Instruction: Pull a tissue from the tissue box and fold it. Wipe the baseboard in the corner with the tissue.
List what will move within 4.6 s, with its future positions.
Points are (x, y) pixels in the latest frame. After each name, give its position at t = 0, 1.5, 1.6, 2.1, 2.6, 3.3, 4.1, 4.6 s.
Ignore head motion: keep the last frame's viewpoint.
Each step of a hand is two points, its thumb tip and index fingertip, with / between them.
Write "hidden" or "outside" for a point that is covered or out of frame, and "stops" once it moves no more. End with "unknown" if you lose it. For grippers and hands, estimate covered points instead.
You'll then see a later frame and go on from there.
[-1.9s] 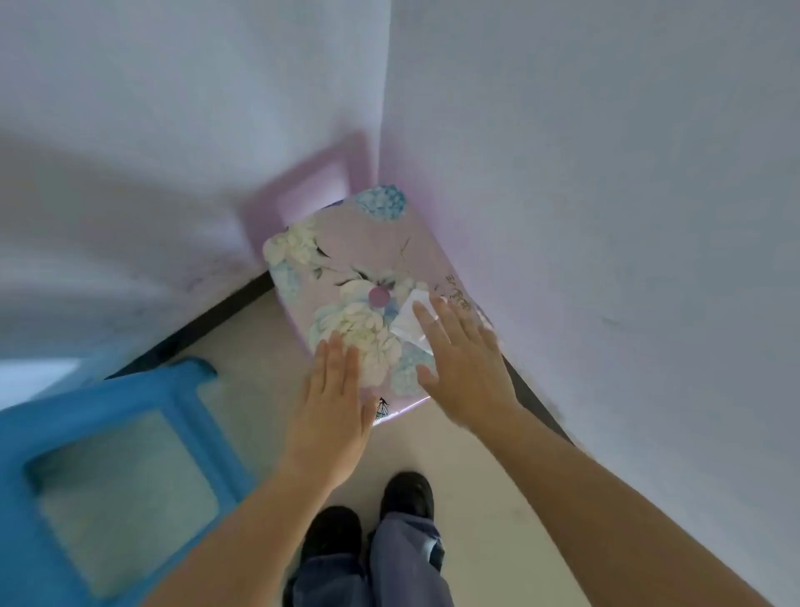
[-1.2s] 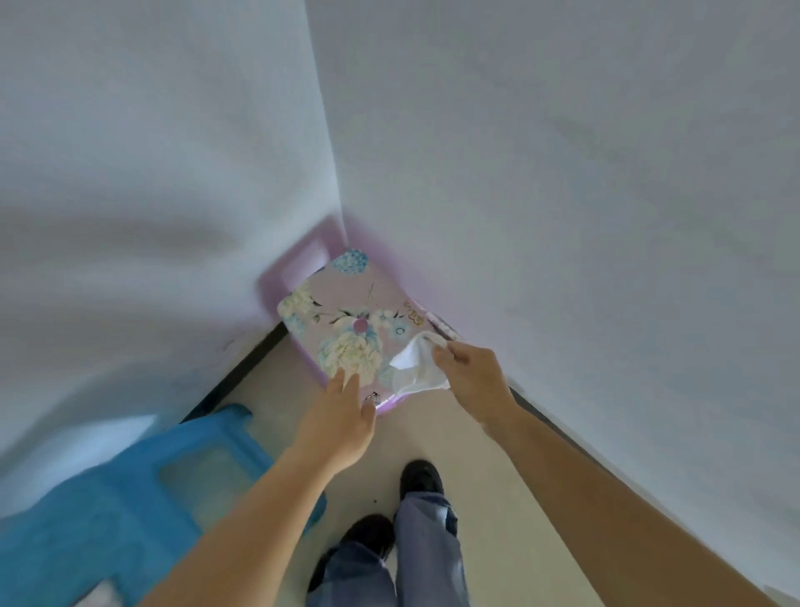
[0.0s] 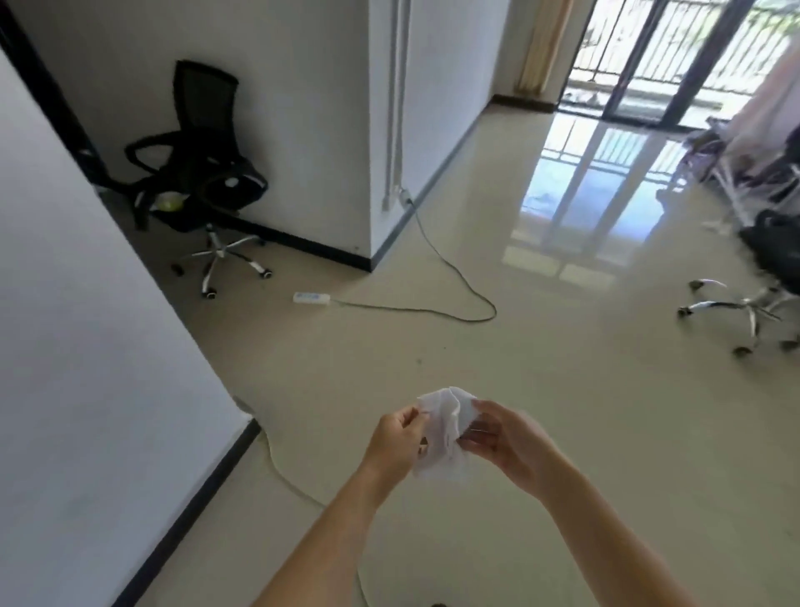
white tissue: (444, 429) (578, 155) (571, 142) (504, 106) (444, 129) (397, 235) (380, 257) (373, 266)
left hand: (427, 415)/(441, 429) (570, 153)/(573, 148) (563, 140)/(563, 140) (502, 102)/(498, 110) (432, 130)/(442, 130) (396, 233)/(394, 236) (361, 259)/(357, 262) (363, 260)/(359, 261)
right hand: (471, 408)/(457, 415) (592, 155)/(586, 152) (581, 140)/(579, 139) (507, 102)/(510, 101) (443, 126)/(442, 126) (397, 232)/(396, 232) (381, 255)/(380, 259) (373, 260)/(372, 264)

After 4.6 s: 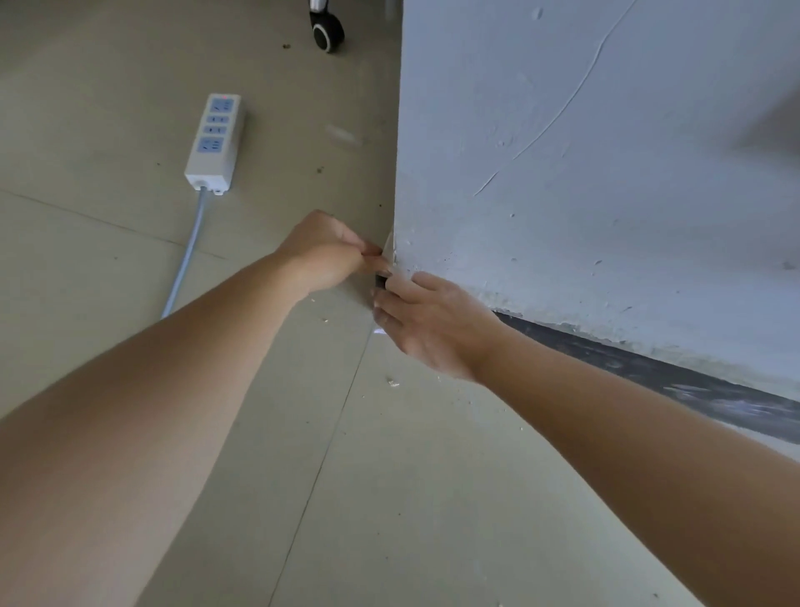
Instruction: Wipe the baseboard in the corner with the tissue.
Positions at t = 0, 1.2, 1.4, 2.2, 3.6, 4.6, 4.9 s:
white tissue: (380, 328) (432, 319) (390, 308) (436, 302) hidden (454, 285) (621, 354)
left hand: (391, 264)/(386, 255) (389, 260)/(380, 253) (390, 258)/(378, 250) (388, 259)/(378, 253) (385, 253)/(379, 250) (383, 251)/(378, 254) (381, 255)/(370, 275)
right hand: (402, 316)/(405, 325) (473, 386)/(457, 391) (413, 364)/(423, 377) (499, 348)/(489, 364) (499, 371)/(491, 376) (485, 345)/(485, 357) (627, 416)/(623, 433)

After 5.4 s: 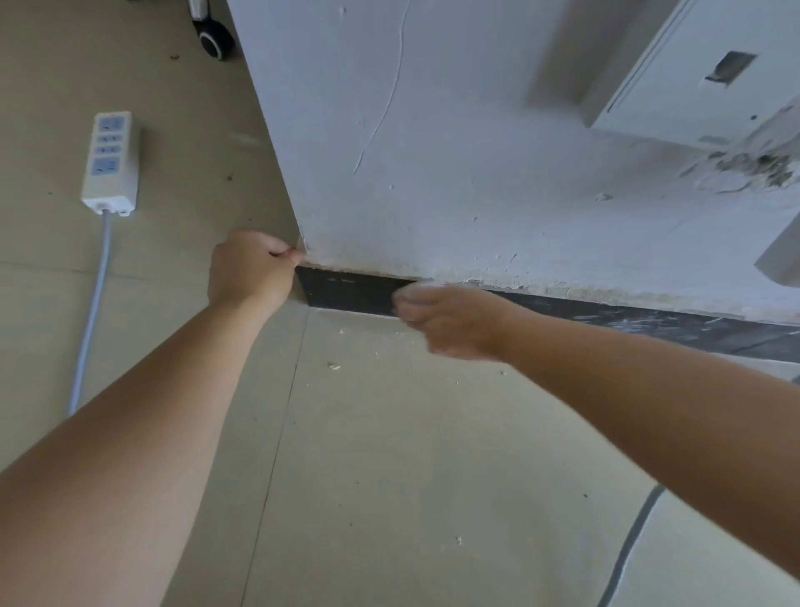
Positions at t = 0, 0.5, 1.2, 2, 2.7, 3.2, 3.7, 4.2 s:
white tissue: (416, 289) (371, 300) (309, 291) (319, 309) (443, 343) (488, 315) (461, 307) (585, 325)
left hand: (297, 244)/(292, 265) (296, 243)/(295, 253) (300, 246)/(297, 248) (303, 246)/(298, 247) (330, 257)/(304, 257) (345, 258)/(286, 248) stops
right hand: (458, 317)/(459, 328) (419, 328)/(417, 335) (295, 288)/(296, 291) (311, 312)/(311, 312) (453, 354)/(440, 364) (525, 356)/(521, 361) (489, 365)/(488, 372) (565, 361)/(546, 359)

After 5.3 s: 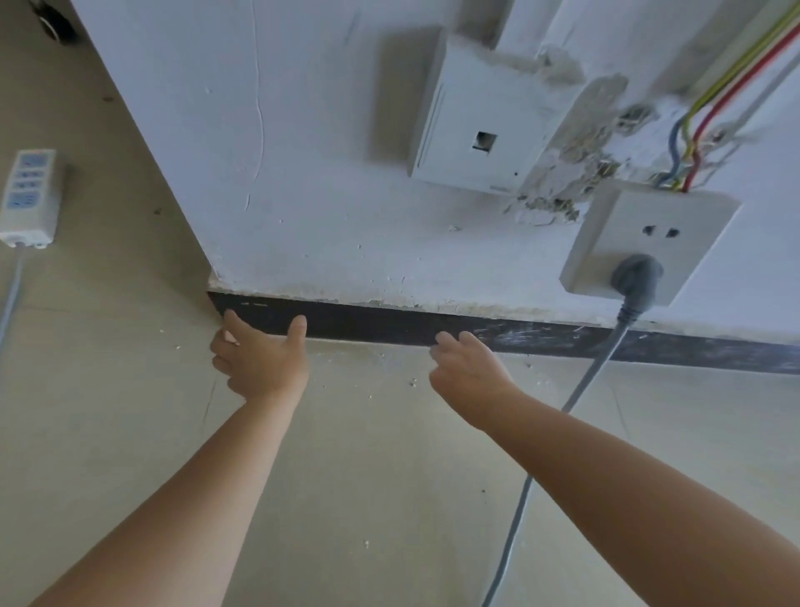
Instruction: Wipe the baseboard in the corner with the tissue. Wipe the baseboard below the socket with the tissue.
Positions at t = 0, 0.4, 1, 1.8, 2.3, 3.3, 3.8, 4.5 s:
white tissue: (499, 460) (513, 531) (494, 388) (460, 355) (541, 344) (449, 340) (560, 376) (521, 326)
left hand: (295, 316)/(229, 310) (406, 332)/(418, 341) (440, 350)/(412, 320) (464, 277)/(365, 262) (464, 259)/(363, 266) (469, 254)/(358, 263) (496, 263)/(405, 244) (477, 271)/(403, 247)
right hand: (454, 379)/(446, 387) (548, 542)/(527, 528) (503, 379)/(489, 378) (501, 377)/(503, 383) (538, 379)/(546, 383) (479, 361)/(488, 382) (578, 387)/(579, 394) (556, 345)/(547, 354)

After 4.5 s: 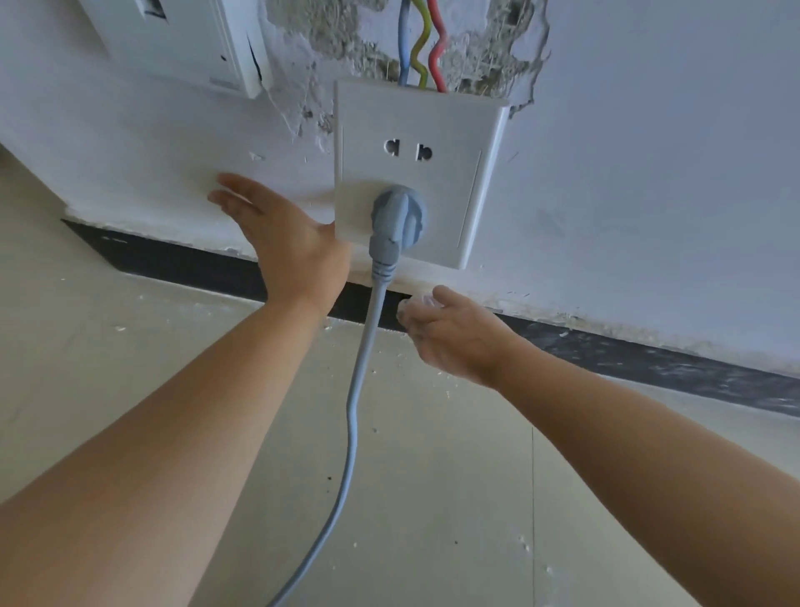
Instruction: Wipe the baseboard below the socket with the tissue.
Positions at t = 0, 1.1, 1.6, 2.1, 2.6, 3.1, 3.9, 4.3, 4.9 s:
white tissue: (419, 304) (439, 347) (424, 327) (408, 308) (506, 388) (511, 402) (503, 323) (541, 354) (594, 350)
right hand: (455, 330)/(445, 341) (476, 369)/(476, 383) unknown

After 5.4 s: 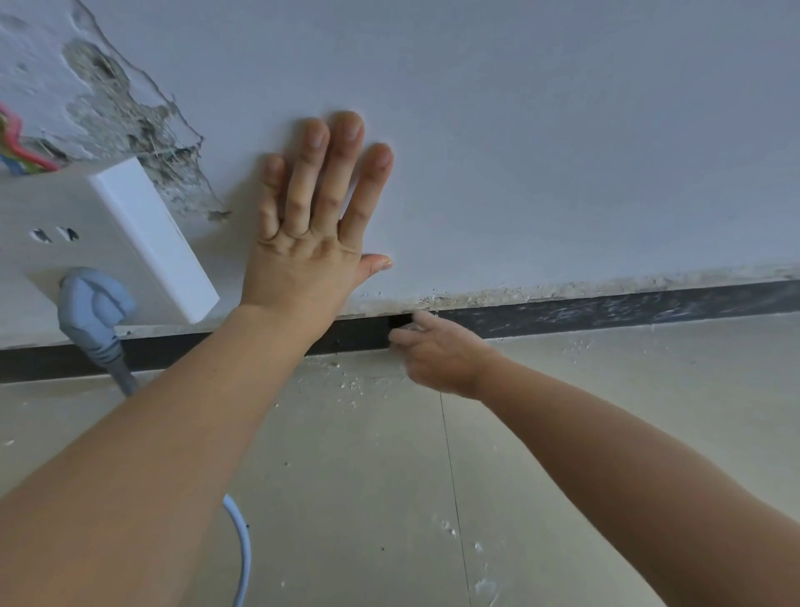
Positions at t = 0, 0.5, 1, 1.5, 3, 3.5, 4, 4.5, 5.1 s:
white tissue: (410, 328) (413, 332) (534, 326) (533, 320) (606, 364) (503, 326) (541, 309) (502, 322) (529, 323)
left hand: (387, 250)/(365, 136) (387, 251)/(372, 137) (387, 252)/(376, 142) (390, 254)/(372, 140) (481, 261)/(526, 143) (549, 221)/(683, 97) (558, 222)/(685, 99) (560, 221)/(686, 95) (560, 222)/(690, 85)
right hand: (450, 364)/(451, 369) (432, 361)/(444, 366) (558, 355)/(562, 364) (553, 359)/(554, 364) (625, 375)/(616, 378) (537, 354)/(544, 366) (573, 319)/(571, 330) (524, 361)/(524, 366) (554, 356)/(563, 370)

